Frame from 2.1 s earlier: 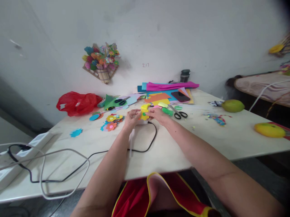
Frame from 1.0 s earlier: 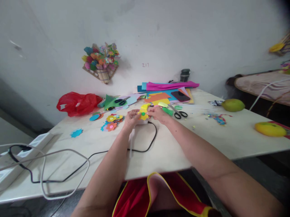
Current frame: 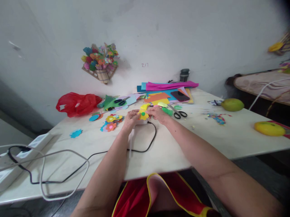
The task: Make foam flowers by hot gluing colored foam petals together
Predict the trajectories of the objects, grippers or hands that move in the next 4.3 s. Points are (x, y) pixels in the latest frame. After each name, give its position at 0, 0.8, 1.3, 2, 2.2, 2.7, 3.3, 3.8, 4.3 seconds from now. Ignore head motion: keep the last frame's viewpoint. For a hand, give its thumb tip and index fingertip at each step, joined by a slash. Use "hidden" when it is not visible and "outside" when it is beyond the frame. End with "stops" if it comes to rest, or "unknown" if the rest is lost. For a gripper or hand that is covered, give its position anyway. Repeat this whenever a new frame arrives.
right hand: (145, 112)/(148, 116) (144, 112)/(147, 115) (144, 113)/(140, 113) (144, 115)/(142, 114) (144, 116)/(143, 115) (144, 114)/(141, 114) (145, 113)/(142, 114) (147, 112)/(146, 113) (145, 113)/(145, 112)

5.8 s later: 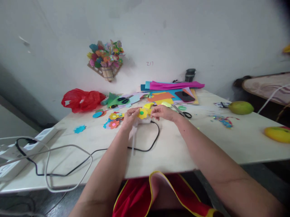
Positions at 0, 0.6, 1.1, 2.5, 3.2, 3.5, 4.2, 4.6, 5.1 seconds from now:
yellow foam flower with green center: (142, 113) (142, 112) (141, 112) hidden hidden (114, 116) stops
right hand: (152, 116)/(153, 116) (153, 108)/(155, 107) (155, 107)/(154, 107) (156, 104)/(159, 109) (167, 104)/(171, 108) (166, 106)/(169, 108) (151, 115)/(153, 113) (154, 113)/(154, 115) (166, 113)/(169, 108)

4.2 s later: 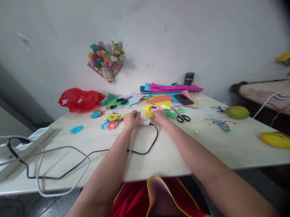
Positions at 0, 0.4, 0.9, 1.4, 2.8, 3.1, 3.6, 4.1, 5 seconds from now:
small clear bag of green pieces: (170, 113) (170, 113) (167, 112) (166, 109) (145, 112) (145, 112) (145, 112) (143, 112) (143, 114)
left hand: (140, 112)/(139, 115) (140, 113)/(140, 116) (141, 112)/(140, 115) (141, 112)/(141, 115) (141, 112)/(140, 109) (140, 112)/(139, 109) (140, 112)/(138, 109) (146, 116)/(143, 108) (144, 117)/(142, 112)
right hand: (150, 117)/(152, 115) (153, 115)/(153, 117) (165, 115)/(168, 110) (165, 113)/(166, 105) (152, 111)/(151, 111) (151, 112)/(151, 110) (151, 112)/(151, 110) (149, 112)/(150, 110) (147, 115)/(148, 111)

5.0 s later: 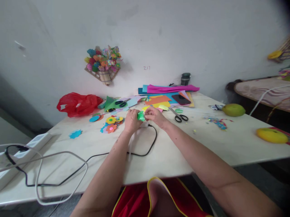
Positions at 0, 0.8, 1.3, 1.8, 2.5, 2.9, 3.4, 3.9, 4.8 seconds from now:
right hand: (145, 116)/(146, 113) (145, 117)/(144, 115) (144, 118)/(143, 115) (145, 119)/(144, 117) (145, 120)/(144, 118) (145, 120)/(144, 118) (145, 120)/(144, 118) (145, 119)/(143, 119) (149, 114)/(147, 113)

